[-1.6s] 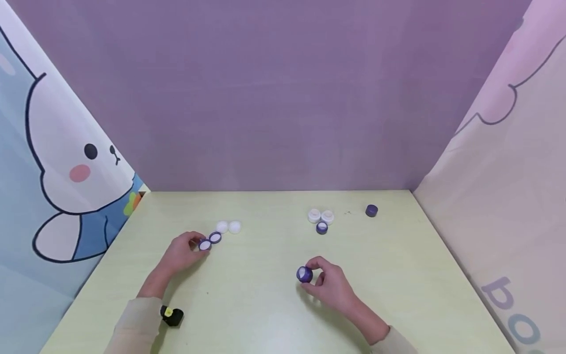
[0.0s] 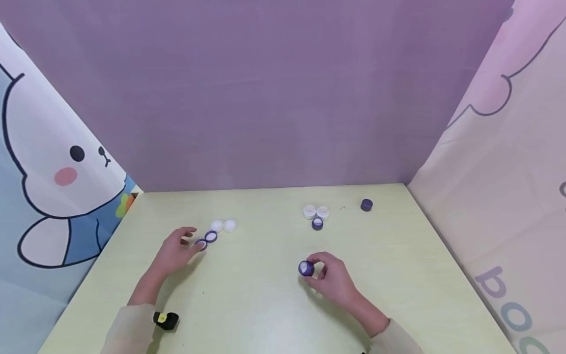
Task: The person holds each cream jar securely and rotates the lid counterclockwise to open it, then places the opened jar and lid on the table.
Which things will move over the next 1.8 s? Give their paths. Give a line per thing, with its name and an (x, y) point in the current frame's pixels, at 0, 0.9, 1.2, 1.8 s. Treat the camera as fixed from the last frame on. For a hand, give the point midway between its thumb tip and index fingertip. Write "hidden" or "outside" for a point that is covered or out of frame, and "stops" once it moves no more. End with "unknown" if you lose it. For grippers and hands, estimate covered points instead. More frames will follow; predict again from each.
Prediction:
small purple cream jar: (306, 268) (321, 247) (325, 242) (330, 228)
left hand: (197, 237) (221, 262) (230, 270) (245, 268)
right hand: (304, 272) (319, 250) (323, 244) (328, 230)

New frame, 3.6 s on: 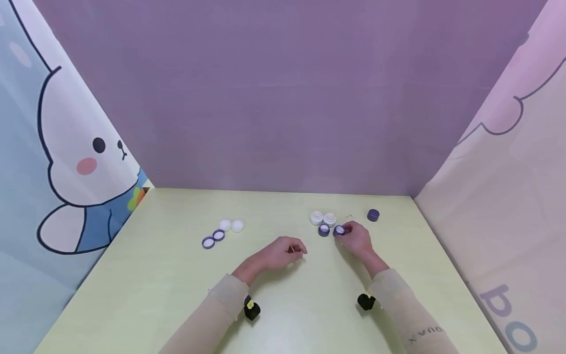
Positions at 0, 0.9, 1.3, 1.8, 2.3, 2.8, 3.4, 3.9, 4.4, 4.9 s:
small purple cream jar: (373, 217) (373, 217) (373, 217) (373, 217) (373, 217) (373, 217) (373, 214) (370, 214) (365, 218) (344, 223)
purple jar lid with white liner: (373, 213) (373, 213) (373, 213) (373, 213) (373, 213) (373, 213) (373, 211) (371, 210) (366, 214) (344, 220)
left hand: (302, 255) (296, 253) (295, 255) (291, 258) (286, 261) (268, 275) (265, 279) (266, 279) (270, 282) (270, 275)
right hand: (338, 234) (336, 234) (336, 235) (344, 234) (368, 224) (372, 220) (370, 217) (370, 216) (364, 220) (343, 224)

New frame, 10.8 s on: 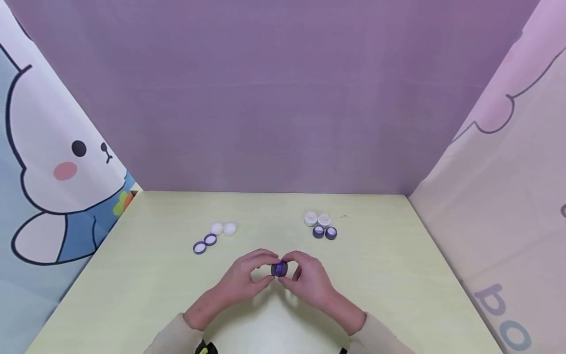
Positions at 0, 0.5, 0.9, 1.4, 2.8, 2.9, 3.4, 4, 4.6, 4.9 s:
small purple cream jar: (282, 268) (280, 270) (277, 269) (277, 271) (273, 276) (272, 276) (273, 277) (271, 281) stops
purple jar lid with white liner: (275, 268) (273, 269) (270, 269) (269, 271) (264, 275) (264, 275) (265, 277) (263, 281) stops
left hand: (276, 272) (274, 271) (271, 270) (267, 273) (265, 278) (263, 279) (264, 278) (264, 284) (263, 282) (263, 287)
right hand: (279, 271) (276, 273) (274, 273) (273, 274) (268, 281) (267, 281) (269, 283) (267, 286) stops

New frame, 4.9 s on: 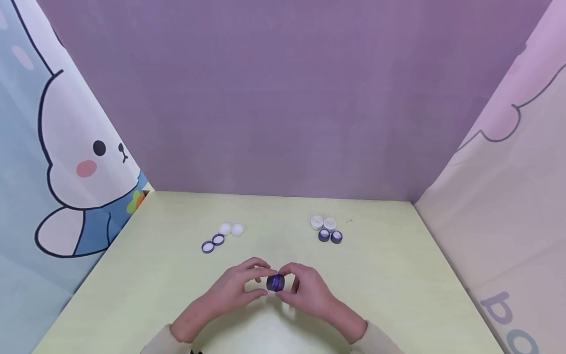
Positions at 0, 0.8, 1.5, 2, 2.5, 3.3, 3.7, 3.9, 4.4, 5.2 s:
purple jar lid with white liner: (271, 282) (269, 284) (273, 282) (273, 281) (262, 280) (244, 278) (236, 268) (230, 262) (225, 252) (219, 249)
left hand: (269, 285) (270, 288) (275, 285) (276, 284) (263, 284) (245, 280) (236, 272) (230, 266) (224, 256) (219, 250)

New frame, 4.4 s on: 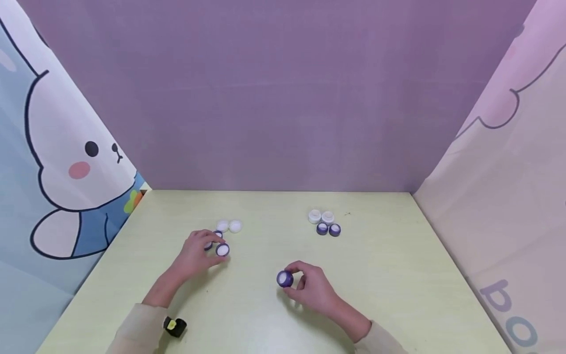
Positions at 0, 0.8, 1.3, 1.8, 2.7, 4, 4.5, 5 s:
small purple cream jar: (285, 279) (279, 280) (279, 281) (281, 282) (283, 284) (304, 274) (314, 263) (320, 254)
left hand: (222, 253) (217, 247) (220, 249) (219, 250) (218, 247) (232, 253) (234, 259) (237, 261)
right hand: (282, 284) (276, 285) (277, 287) (278, 288) (280, 289) (301, 277) (311, 267) (318, 257)

